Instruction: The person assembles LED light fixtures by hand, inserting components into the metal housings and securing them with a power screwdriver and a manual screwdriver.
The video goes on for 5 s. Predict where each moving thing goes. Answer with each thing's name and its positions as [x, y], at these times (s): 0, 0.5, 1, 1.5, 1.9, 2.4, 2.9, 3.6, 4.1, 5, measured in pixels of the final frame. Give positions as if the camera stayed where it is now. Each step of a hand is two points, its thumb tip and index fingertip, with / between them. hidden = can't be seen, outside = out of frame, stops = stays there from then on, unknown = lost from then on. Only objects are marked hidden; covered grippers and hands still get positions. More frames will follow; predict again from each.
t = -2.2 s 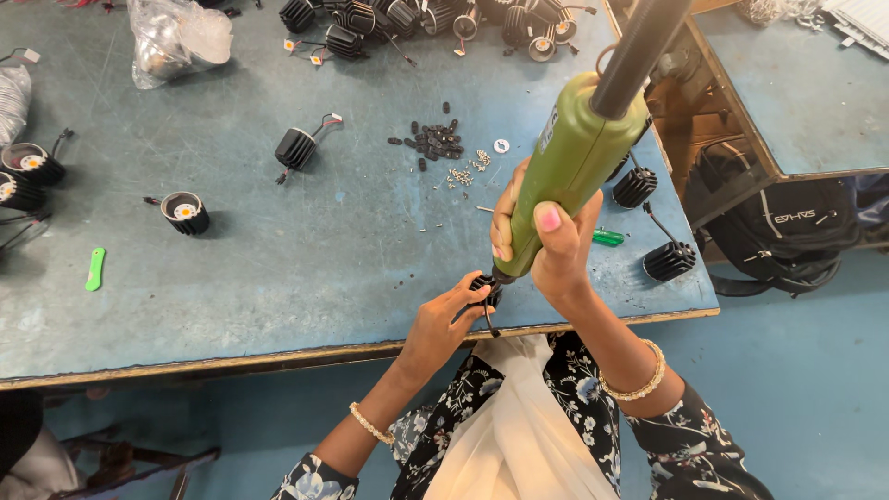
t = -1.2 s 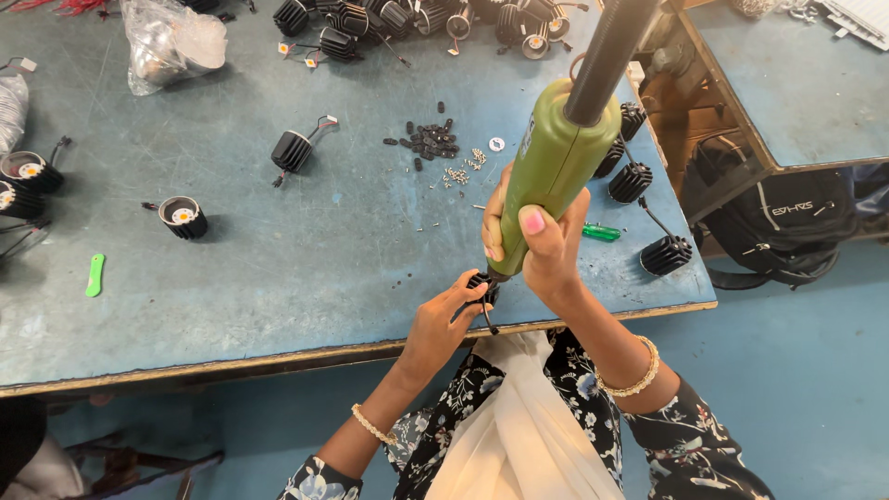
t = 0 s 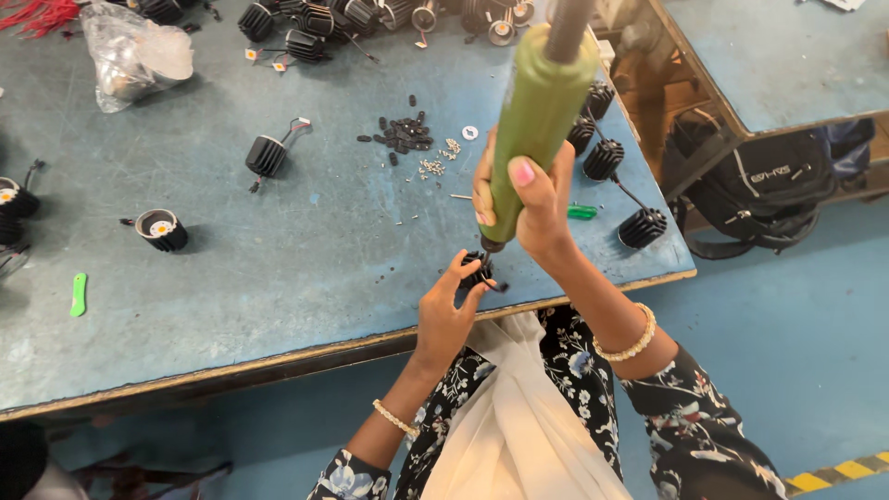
olive green power screwdriver: [533, 125] [505, 124] [495, 109] [493, 113] [499, 122] [508, 135] [513, 130] [517, 130] [512, 126] [511, 124]
left hand: [483, 284]/[470, 258] [469, 279]/[475, 257] [474, 268]/[474, 251] [470, 272]/[475, 256] [476, 280]/[479, 259] [482, 288]/[479, 262] [475, 282]/[475, 260] [484, 289]/[475, 272] [479, 282]/[472, 269] [480, 283]/[475, 264]
right hand: [520, 161]/[494, 172] [506, 160]/[481, 178] [506, 146]/[486, 157] [507, 150]/[490, 156] [512, 162]/[493, 163] [519, 171]/[495, 180] [526, 168]/[500, 183] [525, 169]/[497, 185] [520, 166]/[493, 182] [514, 160]/[488, 173]

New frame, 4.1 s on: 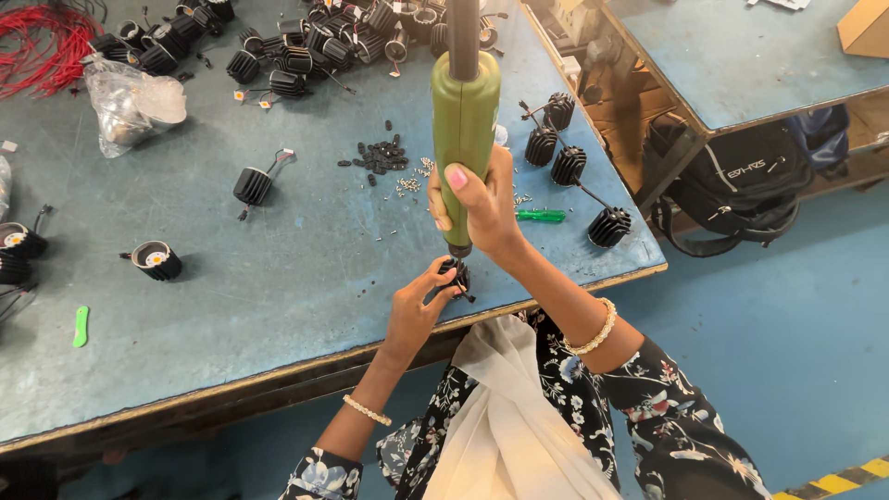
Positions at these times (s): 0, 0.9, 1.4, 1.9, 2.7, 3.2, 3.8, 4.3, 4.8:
olive green power screwdriver: [464, 139] [460, 140] [464, 142] [462, 145] [468, 144] [527, 105] [540, 108] [593, 88] [606, 40]
right hand: [453, 170]/[441, 188] [445, 164]/[434, 180] [441, 169]/[435, 191] [438, 170]/[433, 187] [443, 172]/[433, 179] [518, 130]/[480, 138] [498, 143]/[489, 125] [573, 135]/[561, 101] [550, 226]/[550, 212]

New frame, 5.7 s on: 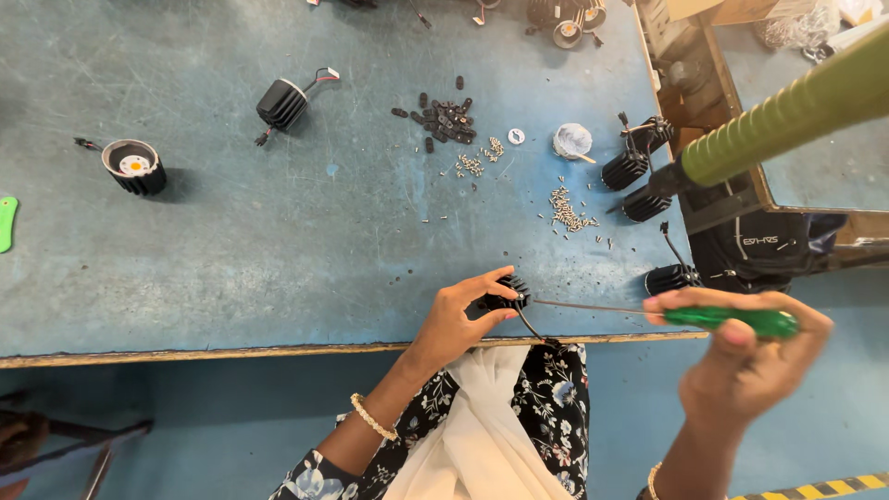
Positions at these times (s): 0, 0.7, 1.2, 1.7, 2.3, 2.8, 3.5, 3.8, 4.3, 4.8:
green-handled manual screwdriver: [667, 314] [638, 296] [636, 293] [638, 287] [617, 270] [604, 284] [605, 264] [609, 267] [587, 265] [582, 263]
right hand: [741, 335]/[755, 312] [701, 299]/[716, 287] [703, 297]/[716, 284] [704, 282]/[712, 271] [643, 258]/[659, 248] [716, 244]/[678, 298] [737, 211]/[673, 250] [743, 205]/[705, 259] [719, 195]/[658, 252] [680, 218]/[680, 259]

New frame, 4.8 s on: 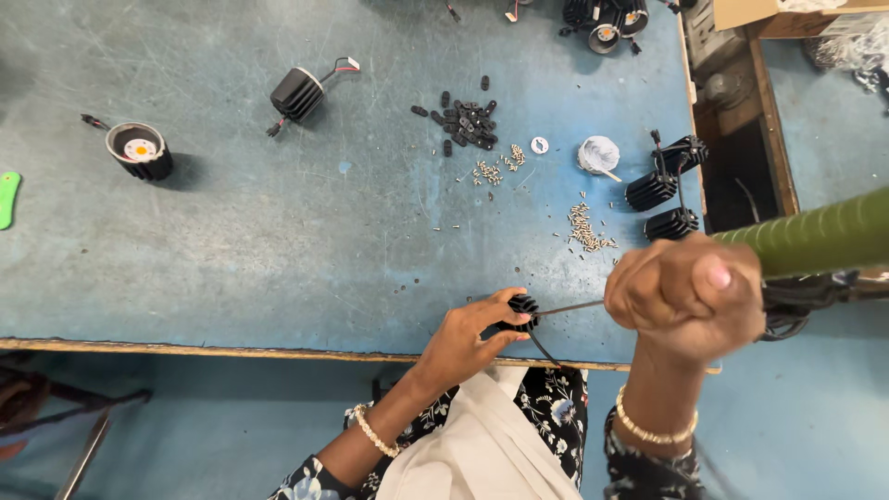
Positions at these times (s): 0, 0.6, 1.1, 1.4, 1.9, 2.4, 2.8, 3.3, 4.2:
green-handled manual screwdriver: [603, 303] [611, 353] [641, 309] [607, 328] [604, 328] [632, 337] [636, 347] [638, 328] [598, 291]
right hand: [721, 272]/[712, 312] [762, 339]/[708, 349] [777, 252]/[714, 275] [791, 319]/[721, 338] [719, 235]/[696, 277] [733, 276]/[732, 254] [833, 320]/[734, 317] [807, 247]/[744, 286] [664, 319]/[632, 332]

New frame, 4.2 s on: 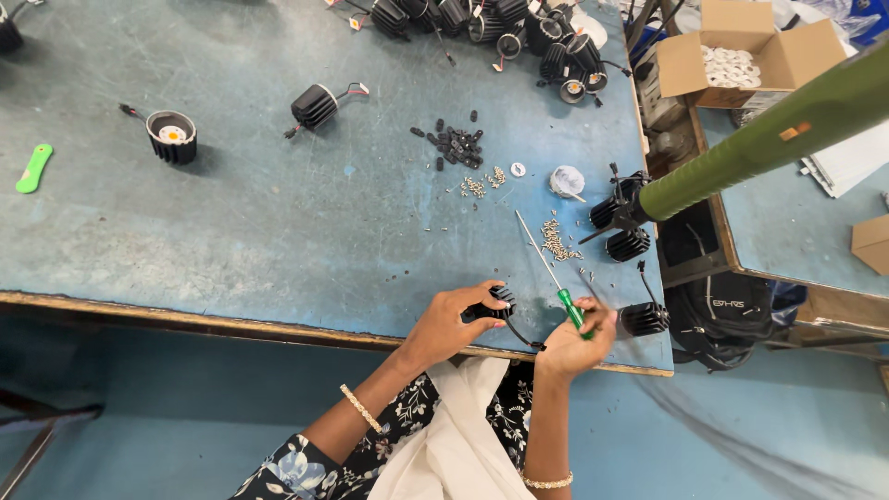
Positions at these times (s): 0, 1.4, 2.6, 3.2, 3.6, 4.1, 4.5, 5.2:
olive green power screwdriver: [764, 139] [672, 242] [604, 222] [617, 228] [603, 231] [602, 228] [603, 230] [612, 236]
green-handled manual screwdriver: [558, 285] [515, 271] stops
right hand: [615, 318]/[589, 330] [781, 284]/[687, 231] [717, 272]/[648, 219] [720, 267]/[653, 213] [709, 275]/[642, 223] [704, 267]/[632, 224] [705, 267]/[634, 227] [697, 260]/[629, 223]

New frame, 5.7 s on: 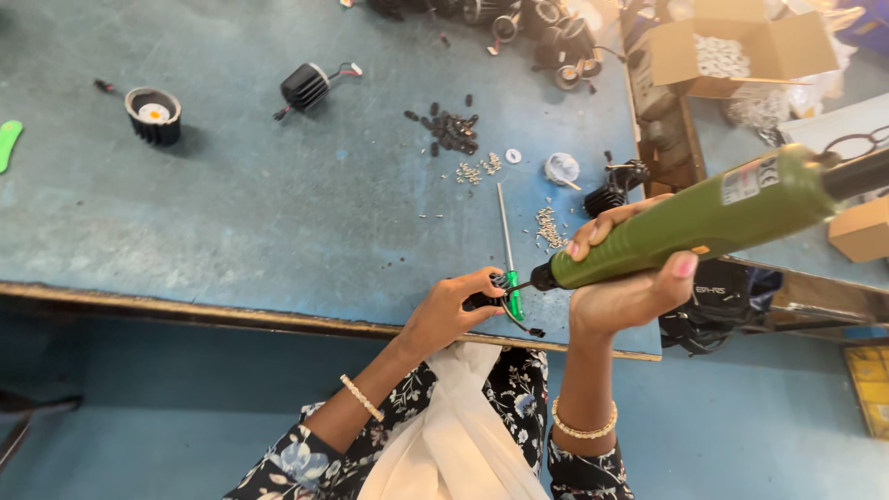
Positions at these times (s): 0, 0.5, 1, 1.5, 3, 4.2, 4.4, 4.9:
olive green power screwdriver: [681, 226] [692, 233] [697, 250] [746, 231] [707, 283] [677, 268] [676, 263] [666, 261]
left hand: [501, 312]/[499, 281] [499, 314]/[495, 291] [498, 316]/[493, 294] [499, 320]/[496, 278] [493, 325]/[484, 278] [498, 329]/[492, 297] [498, 329]/[490, 297] [498, 331]/[490, 281]
right hand: [697, 260]/[637, 221] [613, 209]/[626, 224] [624, 223]/[640, 232] [687, 210]/[687, 229] [686, 260]/[703, 261] [772, 332]/[654, 268] [764, 320]/[654, 260] [617, 238]/[635, 235]

